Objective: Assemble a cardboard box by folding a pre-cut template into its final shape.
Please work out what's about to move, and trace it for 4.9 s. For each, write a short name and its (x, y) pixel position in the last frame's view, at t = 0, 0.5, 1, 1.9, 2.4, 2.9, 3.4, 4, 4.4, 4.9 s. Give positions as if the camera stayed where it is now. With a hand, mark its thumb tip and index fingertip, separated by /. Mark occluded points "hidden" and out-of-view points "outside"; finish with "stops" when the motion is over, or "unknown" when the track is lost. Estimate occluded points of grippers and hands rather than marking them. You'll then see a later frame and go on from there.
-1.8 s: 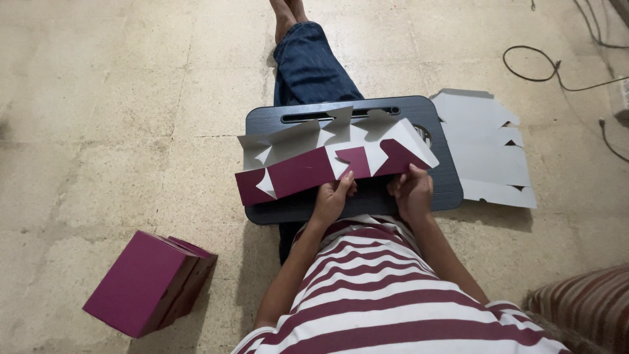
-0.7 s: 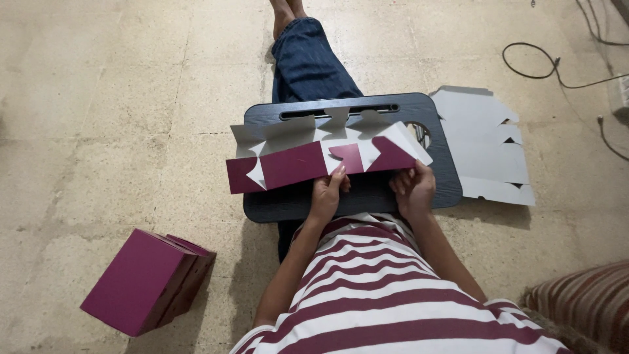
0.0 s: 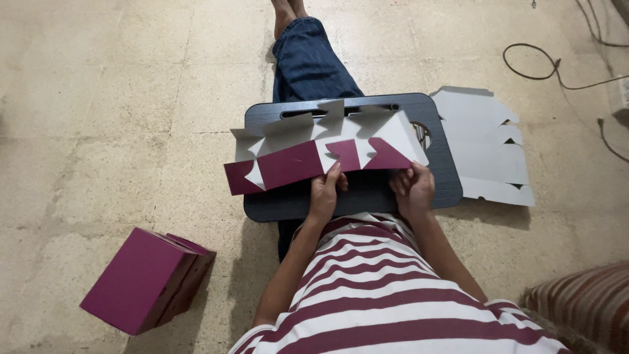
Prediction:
magenta and white cardboard box template: (327, 147) (313, 140) (314, 156) (305, 165) stops
left hand: (339, 164)/(346, 180) (320, 173)/(331, 179) (335, 157)/(324, 152) (354, 177)/(380, 146) (345, 176)/(381, 145) (373, 200)/(379, 152) (362, 190)/(382, 151) (360, 191)/(376, 151) (363, 190)/(373, 152) (361, 189)/(379, 148)
right hand: (416, 162)/(412, 177) (391, 177)/(402, 193) (395, 175)/(405, 177) (385, 189)/(394, 178) (384, 185)/(383, 174) (380, 183)/(382, 175) (380, 182)/(382, 177) (376, 130)/(379, 134) (378, 132)/(378, 137) (384, 162)/(385, 161)

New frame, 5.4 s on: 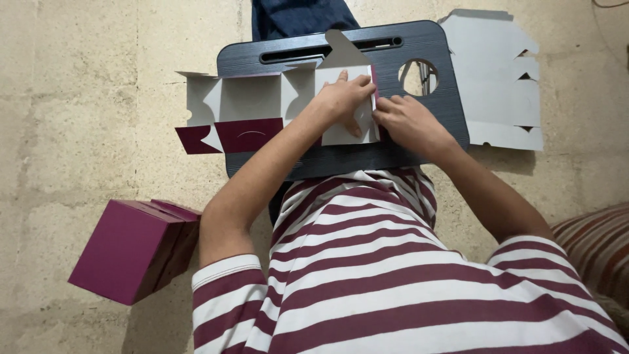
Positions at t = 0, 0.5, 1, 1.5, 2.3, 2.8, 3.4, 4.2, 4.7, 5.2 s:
magenta and white cardboard box template: (284, 107) (284, 109) (292, 105) (308, 107) (305, 125) (315, 81) (250, 69) (311, 119) (312, 126) (317, 131)
left hand: (353, 136)/(376, 89) (352, 137)/(375, 89) (365, 130)/(386, 64) (396, 101)/(389, 83) (292, 158)/(303, 153) (275, 108)/(286, 95) (248, 98)/(239, 82) (330, 140)/(294, 110) (326, 143)/(285, 115) (342, 142)/(292, 117)
right hand: (380, 121)/(375, 118) (383, 138)/(378, 139) (388, 118)/(390, 100) (414, 99)/(412, 90) (408, 127)/(402, 113) (476, 101)/(461, 88) (359, 184)/(345, 178) (434, 137)/(443, 129) (445, 127)/(434, 136) (381, 151)/(381, 157)

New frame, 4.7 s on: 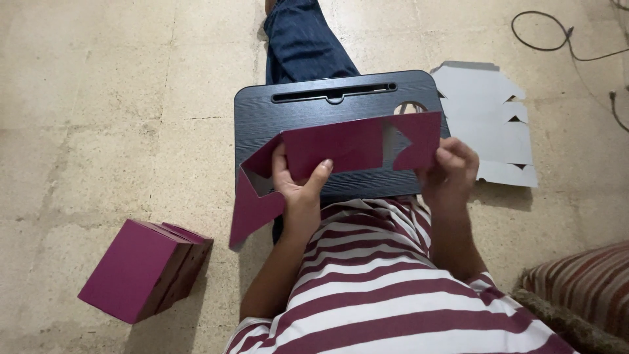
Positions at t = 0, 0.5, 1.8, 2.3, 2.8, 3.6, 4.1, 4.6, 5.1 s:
magenta and white cardboard box template: (319, 149) (324, 154) (322, 156) (319, 163) (300, 145) (303, 147) (305, 144) (299, 138) (300, 137)
left hand: (332, 164)/(296, 139) (346, 163)/(302, 141) (353, 162)/(336, 147) (357, 170)/(333, 148) (325, 121)/(328, 112) (337, 177)/(346, 174) (336, 172)/(340, 170) (337, 153)/(344, 147) (332, 129)/(344, 122)
right hand: (437, 153)/(428, 160) (381, 173)/(381, 178) (370, 165)/(365, 156) (406, 170)/(417, 153) (381, 153)/(384, 128) (369, 173)/(366, 168) (409, 160)/(405, 162) (379, 158)/(380, 145) (368, 123)/(376, 110)

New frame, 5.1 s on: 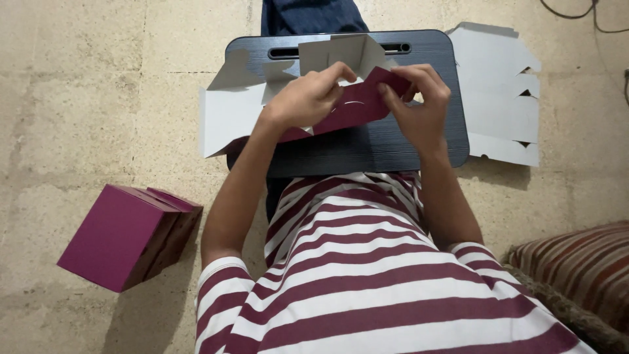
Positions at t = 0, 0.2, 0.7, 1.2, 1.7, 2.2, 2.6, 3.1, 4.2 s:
magenta and white cardboard box template: (303, 96) (303, 98) (301, 97) (299, 105) (296, 110) (291, 109) (294, 109) (276, 22) (358, 75)
left hand: (339, 89)/(353, 81) (344, 87)/(353, 77) (353, 96)/(362, 81) (351, 129)/(363, 122) (343, 143)/(356, 136) (390, 193)/(389, 187) (402, 210)/(401, 205) (405, 189)/(414, 163) (303, 106)/(320, 94)
right hand: (380, 84)/(392, 69) (380, 85)/(389, 68) (373, 98)/(377, 79) (377, 103)/(372, 93) (339, 65)/(332, 50) (282, 151)/(268, 122) (274, 138)/(272, 139) outside (361, 102)/(369, 101)

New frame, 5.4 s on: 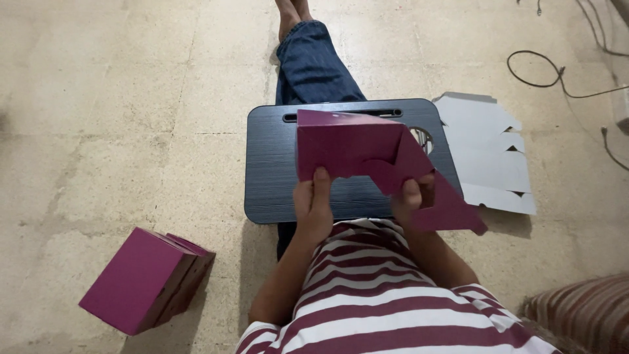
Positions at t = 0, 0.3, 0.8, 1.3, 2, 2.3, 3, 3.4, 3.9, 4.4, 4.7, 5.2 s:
magenta and white cardboard box template: (378, 157) (373, 158) (368, 153) (360, 154) (357, 149) (362, 149) (395, 149) (394, 148) (378, 99) (346, 75) (383, 72) (411, 71)
left hand: (321, 169)/(328, 196) (333, 183)/(342, 189) (340, 181)/(348, 203) (331, 175)/(346, 198) (330, 174)/(340, 175) (337, 170)/(353, 172) (352, 214)/(297, 177) (353, 207)/(300, 175) (328, 173)/(279, 144) (309, 138)/(296, 110) (324, 134)/(279, 95) (342, 145)/(274, 95)
right hand: (403, 179)/(407, 190) (406, 176)/(403, 180) (377, 173)/(377, 175) (358, 175)/(359, 164) (344, 164)/(352, 176) (355, 159)/(350, 176) (415, 129)/(407, 144) (411, 130)/(401, 138) (349, 253)/(342, 248) (378, 164)/(382, 152) (371, 164)/(397, 133) (398, 144)/(445, 117)

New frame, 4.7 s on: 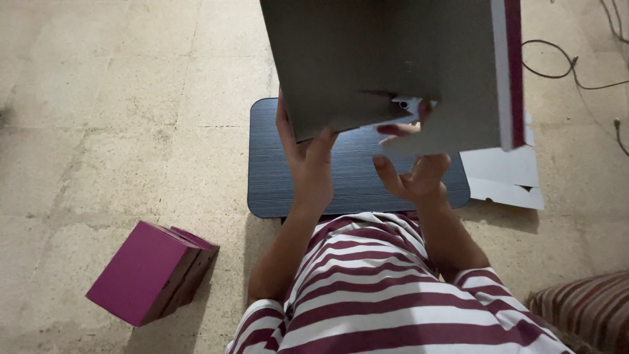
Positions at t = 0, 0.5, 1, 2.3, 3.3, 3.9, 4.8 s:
magenta and white cardboard box template: (388, 64) (418, 63) (413, 70) (359, 73) (355, 140) (356, 142) (359, 159)
left hand: (327, 129)/(282, 89) (346, 140)/(276, 89) (314, 130)/(278, 91) (338, 124)/(303, 121) (311, 150)/(306, 145) (311, 147)/(305, 139) (316, 155)/(305, 136)
right hand: (375, 158)/(403, 127) (404, 138)/(453, 110) (414, 132)/(418, 123) (354, 138)/(358, 124) (398, 148)/(399, 140) (394, 145)/(395, 140) (406, 145)/(404, 120)

